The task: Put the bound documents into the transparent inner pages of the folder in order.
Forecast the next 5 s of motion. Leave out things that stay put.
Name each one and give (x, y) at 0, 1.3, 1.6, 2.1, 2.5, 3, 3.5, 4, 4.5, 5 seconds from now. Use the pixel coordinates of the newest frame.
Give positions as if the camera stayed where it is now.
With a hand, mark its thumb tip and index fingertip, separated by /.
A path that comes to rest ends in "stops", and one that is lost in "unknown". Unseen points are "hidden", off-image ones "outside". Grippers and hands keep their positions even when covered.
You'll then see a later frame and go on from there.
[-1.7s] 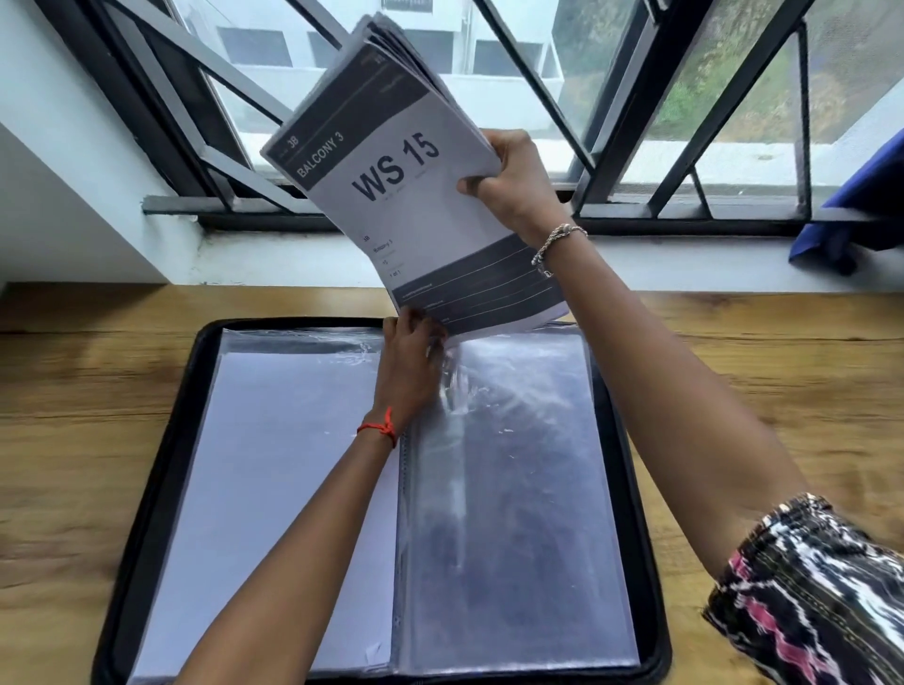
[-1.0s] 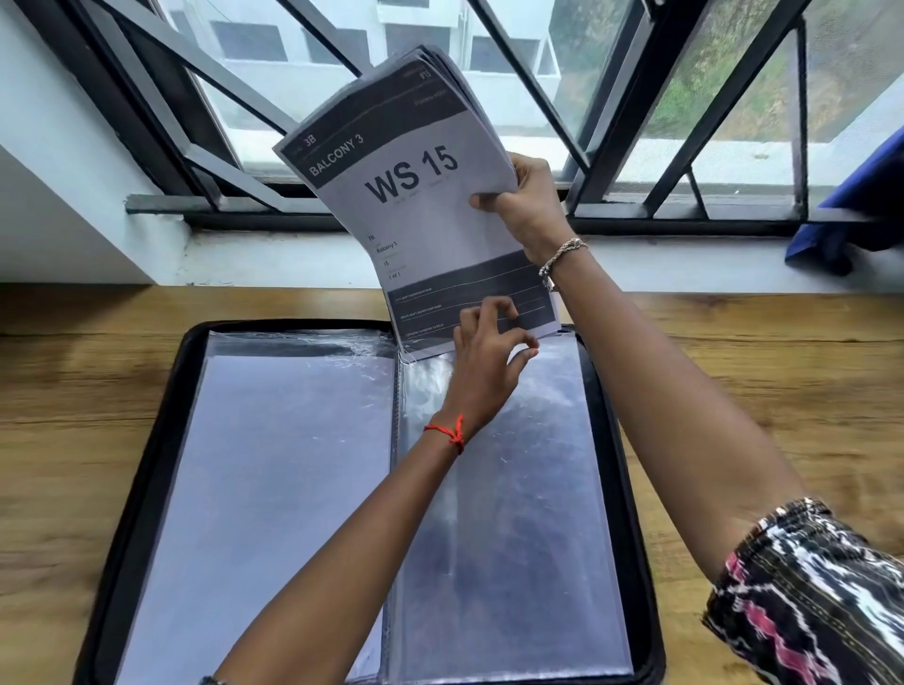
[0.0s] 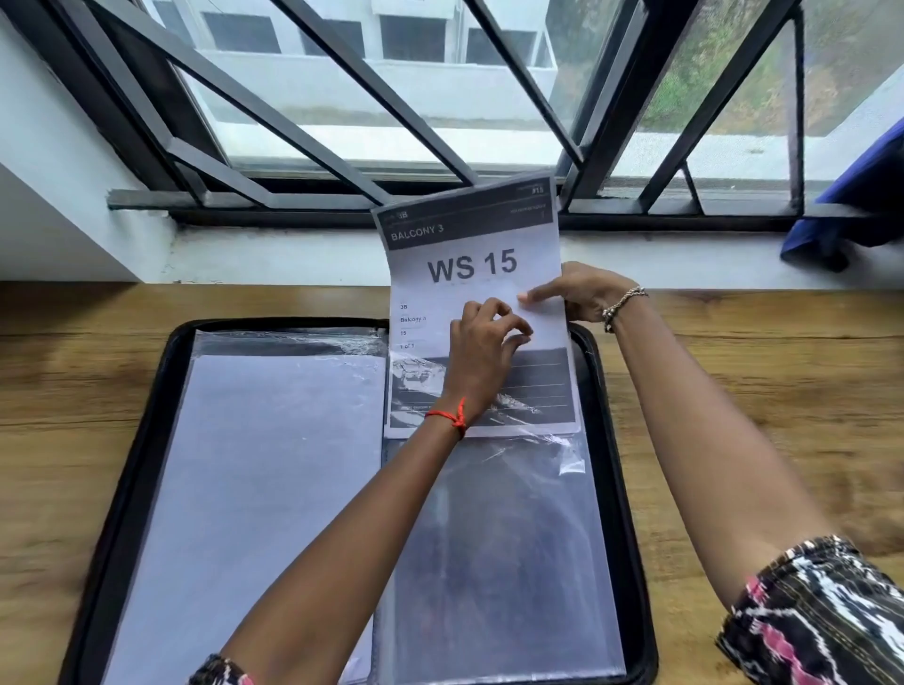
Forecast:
WS 15 stapled document: (477, 308) (482, 375) (487, 420) (489, 474) (492, 508) stops
left hand: (522, 333)/(524, 328) (436, 334)/(436, 331) (436, 333)/(438, 331) (456, 370)/(434, 331) (494, 457)/(448, 381) (497, 443)/(449, 376) (393, 474)/(375, 420) (420, 542)/(402, 466) (426, 559)/(407, 475) (424, 559)/(407, 474)
right hand: (510, 305)/(522, 299) (464, 265)/(463, 273) (472, 286)/(457, 290) (470, 334)/(457, 329) (475, 350)/(463, 333) (452, 345)/(470, 339) (390, 479)/(403, 427) (481, 508)/(512, 449) (512, 493)/(564, 457) (490, 473)/(531, 429)

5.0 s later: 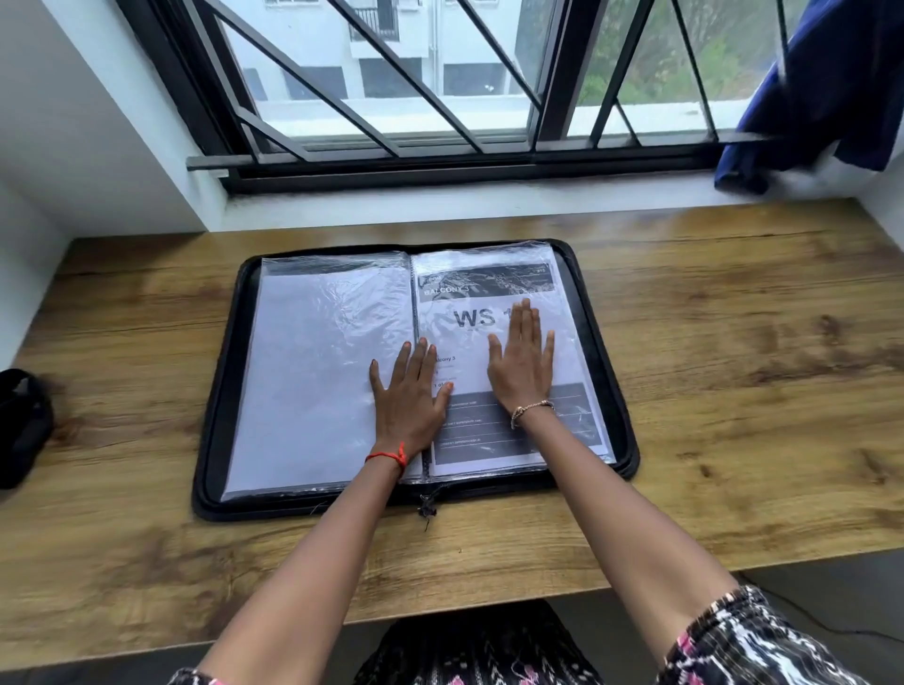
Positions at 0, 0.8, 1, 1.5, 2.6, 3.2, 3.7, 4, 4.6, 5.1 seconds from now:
left hand: (451, 380)/(431, 340) (446, 378)/(428, 343) (447, 377)/(429, 340) (399, 357)/(396, 340) (256, 372)/(253, 382) (411, 298)/(444, 298) (508, 370)/(511, 366) (368, 350)/(359, 337) (275, 368)/(244, 375) (256, 324)/(252, 345)
right hand: (494, 334)/(523, 299) (490, 283)/(511, 256) (515, 282)/(542, 257) (477, 295)/(507, 267) (348, 365)/(359, 340) (492, 285)/(477, 303) (560, 355)/(569, 331) (517, 341)/(518, 302) (446, 343)/(448, 314) (454, 329)/(459, 312)

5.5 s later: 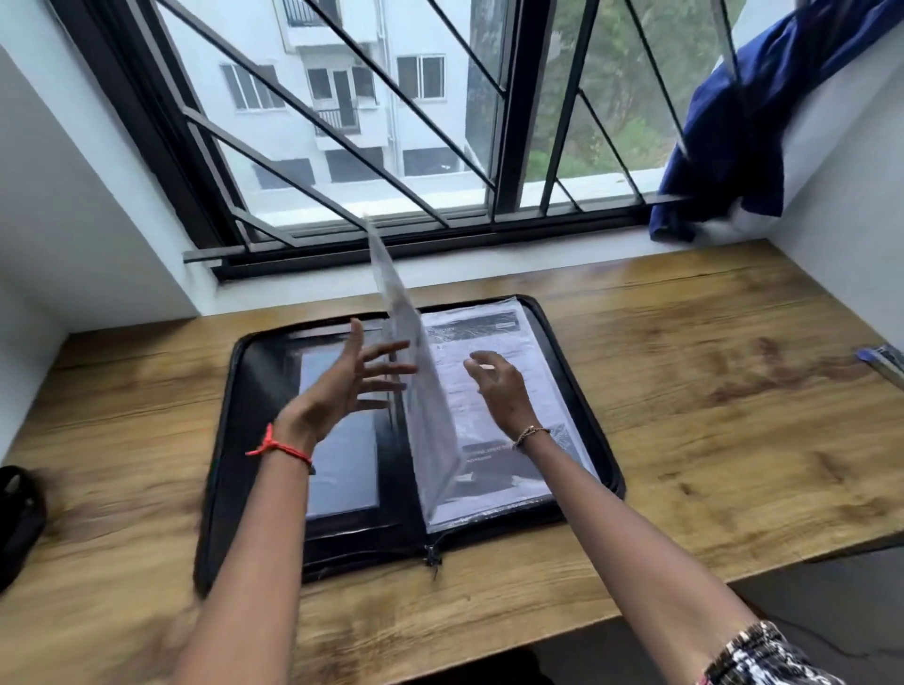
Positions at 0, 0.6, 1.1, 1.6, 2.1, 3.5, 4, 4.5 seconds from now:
black zippered folder with clear sleeves: (405, 431) (405, 431) (405, 431) (405, 431) (405, 431) hidden (506, 404) (507, 405)
left hand: (355, 321)/(412, 345) (490, 418)/(468, 383) (492, 438)/(468, 407) (442, 406)/(425, 380) (235, 468)/(199, 480) unknown
right hand: (468, 362)/(469, 363) (508, 383)/(513, 355) (495, 402)/(505, 366) (490, 399)/(503, 390) (369, 411)/(370, 399) (507, 327)/(496, 329) (564, 383)/(574, 365) (555, 401)/(548, 370)

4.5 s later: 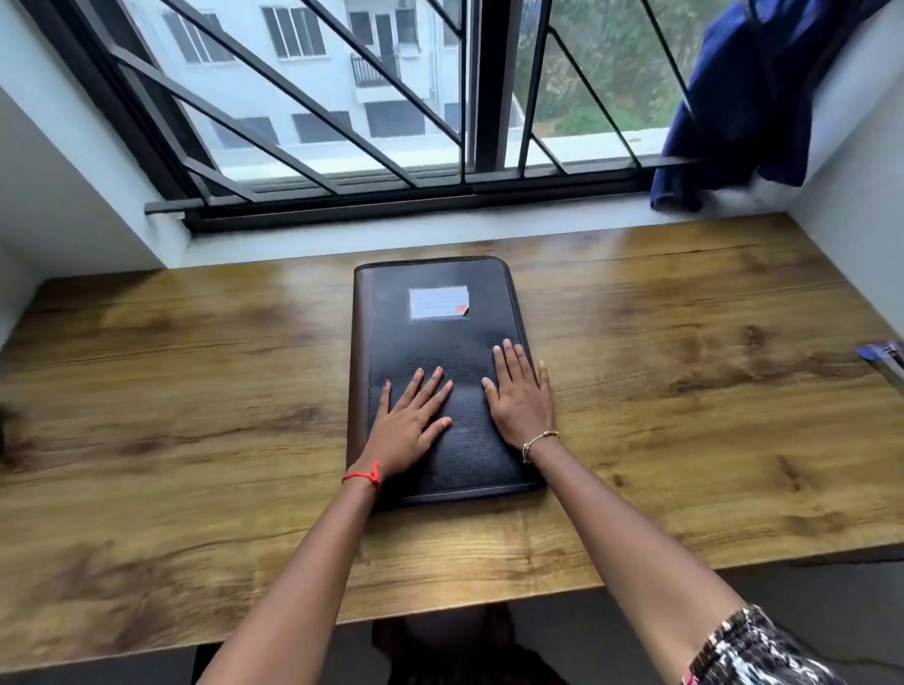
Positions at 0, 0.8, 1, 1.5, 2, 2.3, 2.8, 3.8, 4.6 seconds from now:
left hand: (457, 418)/(450, 377) (375, 452)/(384, 404) (364, 470)/(369, 424) (368, 495)/(373, 428) (378, 489)/(376, 422) (382, 467)/(372, 420) (388, 484)/(376, 428) (527, 478)/(519, 422) (541, 445)/(531, 390)
right hand: (488, 379)/(496, 346) (365, 502)/(386, 513) (327, 533)/(377, 531) (359, 519)/(373, 518) (339, 526)/(367, 524) (361, 517)/(369, 520) (386, 507)/(391, 510) (522, 490)/(516, 495) (542, 428)/(540, 430)

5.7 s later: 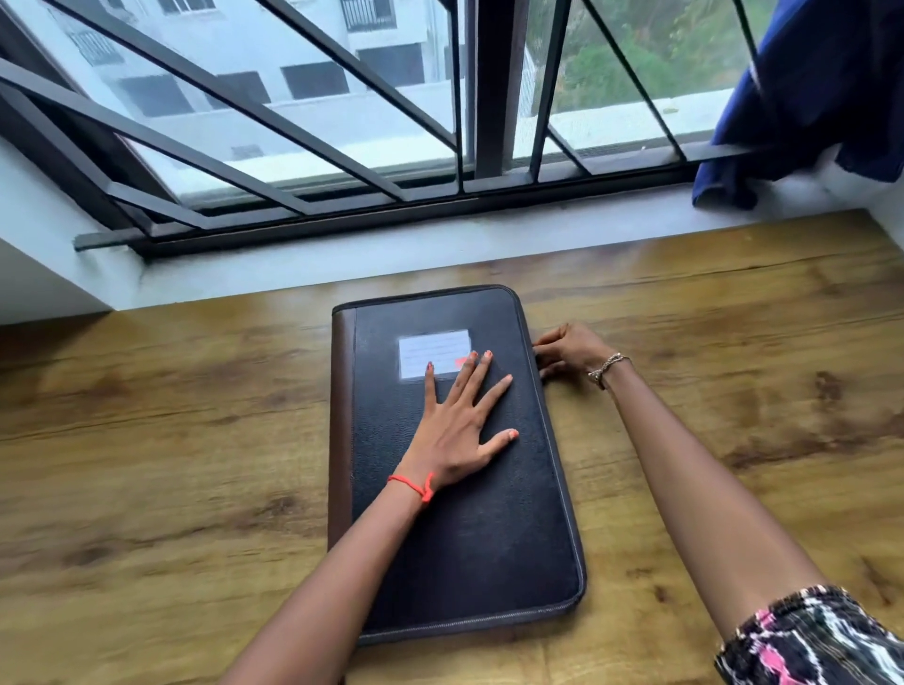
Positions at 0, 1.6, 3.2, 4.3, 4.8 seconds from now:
left hand: (517, 429)/(509, 369) (502, 378)/(496, 333) (468, 374)/(451, 327) (447, 373)/(437, 336) (425, 477)/(407, 435)
right hand: (528, 355)/(525, 358) (493, 288)/(491, 296) unknown

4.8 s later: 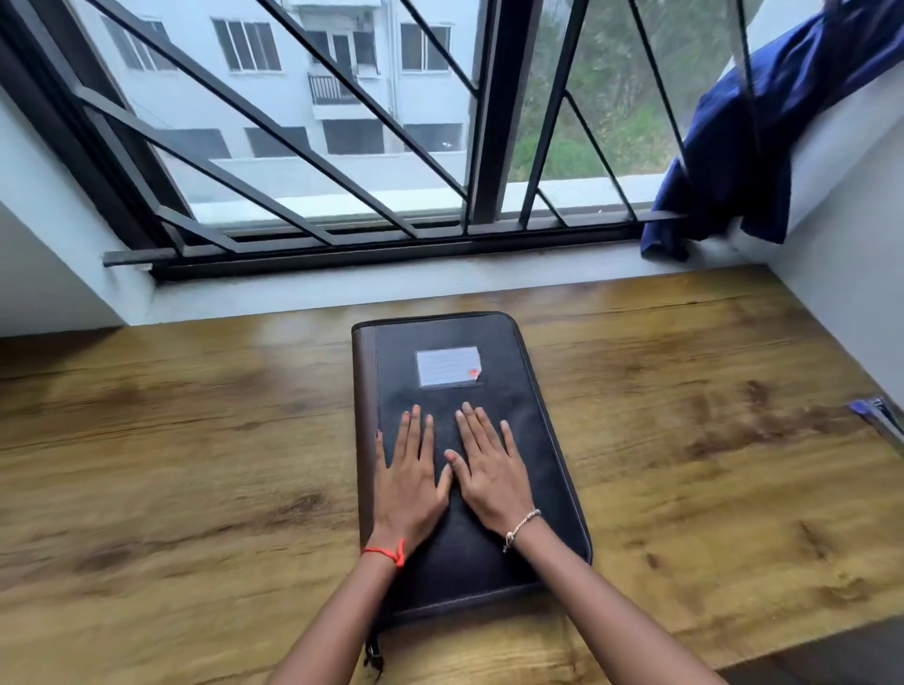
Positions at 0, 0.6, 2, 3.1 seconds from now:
blue and silver stapler: (881, 421) (881, 421) outside (634, 408)
left hand: (446, 468)/(424, 436) (446, 457)/(426, 419) (848, 439)/(805, 405) (575, 407)/(544, 367)
right hand: (453, 440)/(462, 428) (454, 440)/(461, 427) (868, 435)/(883, 417) (591, 415)/(593, 405)

